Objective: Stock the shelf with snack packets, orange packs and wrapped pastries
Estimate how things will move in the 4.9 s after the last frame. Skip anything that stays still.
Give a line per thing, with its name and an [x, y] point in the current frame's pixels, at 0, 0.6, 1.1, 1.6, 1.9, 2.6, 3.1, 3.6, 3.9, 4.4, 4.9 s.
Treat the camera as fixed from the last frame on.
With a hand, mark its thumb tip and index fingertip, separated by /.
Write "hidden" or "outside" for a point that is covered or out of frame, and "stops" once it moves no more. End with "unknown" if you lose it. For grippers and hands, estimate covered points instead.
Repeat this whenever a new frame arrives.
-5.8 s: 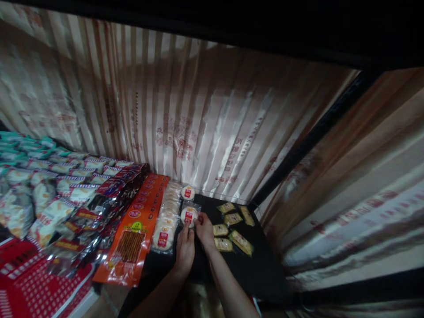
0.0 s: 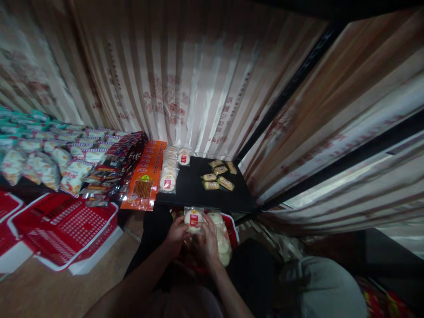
round white rice cracker packet with red label: [193, 220] [194, 196] [192, 171] [187, 163] stops
round white rice cracker packet with red label: hidden hidden hidden hidden hidden hidden hidden [198, 219] [198, 221] [194, 224] [192, 211]
left hand: [192, 224]/[190, 217] [192, 200]/[189, 194] [194, 182]/[190, 173] [192, 169]/[188, 166] [191, 167]/[189, 165] [194, 175]/[196, 172] [198, 219]/[202, 214] [198, 236]/[199, 223] [197, 237]/[198, 226] [194, 231]/[196, 224] [188, 216]/[190, 214]
right hand: [202, 234]/[195, 228] [200, 200]/[204, 196] [197, 175]/[197, 173] [192, 166]/[191, 165] [191, 166]/[190, 164] [195, 174]/[194, 169] [207, 214]/[203, 209] [204, 222]/[204, 216] [199, 225]/[199, 228] [199, 225]/[196, 227] [197, 219]/[197, 210]

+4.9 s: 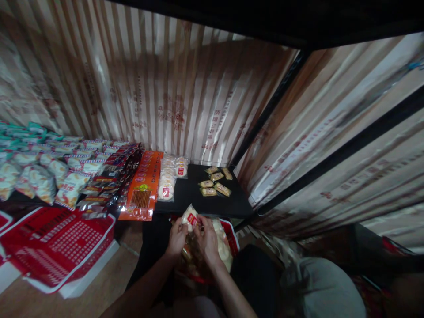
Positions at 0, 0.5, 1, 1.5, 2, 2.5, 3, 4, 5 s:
round white rice cracker packet with red label: [191, 218] [192, 206] [194, 199] [188, 181] [184, 173] stops
left hand: [188, 224]/[189, 221] [191, 213]/[188, 210] [196, 208]/[194, 207] [189, 197]/[189, 194] [186, 183]/[187, 177] [186, 180]/[185, 175] [183, 182]/[182, 172] [175, 183]/[173, 174] [194, 217]/[199, 214]
right hand: [197, 226]/[196, 217] [196, 215]/[198, 212] [199, 202]/[203, 199] [195, 180]/[195, 179] [189, 173]/[189, 172] [190, 164]/[191, 164] [184, 162]/[187, 161] [181, 163]/[185, 161] [209, 209]/[207, 205]

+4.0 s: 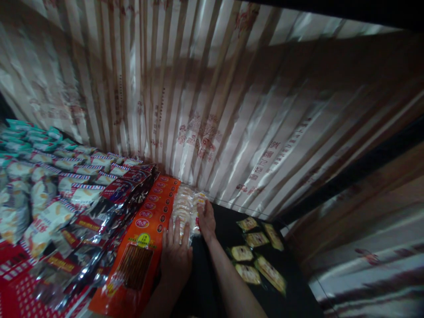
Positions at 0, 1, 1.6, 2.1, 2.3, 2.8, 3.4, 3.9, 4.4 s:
round white rice cracker packet with red label: hidden hidden outside outside outside outside outside [209, 283] [206, 247]
left hand: [189, 244]/[188, 225] outside unknown
right hand: [201, 205]/[206, 200] outside outside outside outside outside outside [216, 283]/[210, 275] [213, 251]/[209, 247]

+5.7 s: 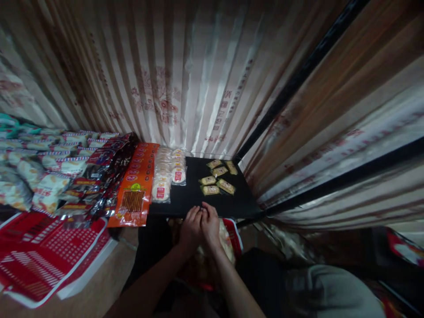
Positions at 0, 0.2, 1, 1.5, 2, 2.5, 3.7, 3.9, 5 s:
round white rice cracker packet with red label: hidden hidden [207, 240] [194, 231] [188, 231] [185, 218] [181, 183] stops
left hand: [202, 221]/[204, 212] [211, 242]/[213, 230] [208, 255]/[208, 238] [187, 237]/[189, 225] [188, 226]/[191, 225] [174, 206]/[178, 206] [182, 197]/[181, 186] stops
right hand: [206, 210]/[203, 203] [221, 232]/[219, 222] [213, 242]/[210, 234] [202, 235]/[202, 223] [193, 234]/[185, 214] [190, 217]/[191, 216] [186, 184]/[186, 186] [187, 185]/[187, 187] [186, 184]/[188, 181]

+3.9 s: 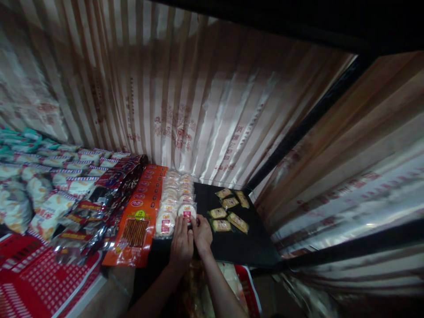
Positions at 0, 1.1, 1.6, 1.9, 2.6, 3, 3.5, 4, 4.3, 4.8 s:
round white rice cracker packet with red label: hidden hidden hidden hidden [219, 310] [202, 294] [192, 307] [189, 265] [190, 246] [189, 223]
left hand: [188, 232]/[187, 218] [191, 229]/[189, 216] [209, 278]/[212, 262] outside/[224, 301] unknown
right hand: [194, 217]/[193, 220] [193, 216]/[195, 212] [215, 260]/[209, 247] [229, 305]/[230, 287] [229, 293]/[222, 288] [213, 286]/[209, 272] [199, 306]/[184, 279] [191, 272]/[192, 263] [193, 251]/[195, 239] [193, 227]/[194, 220]

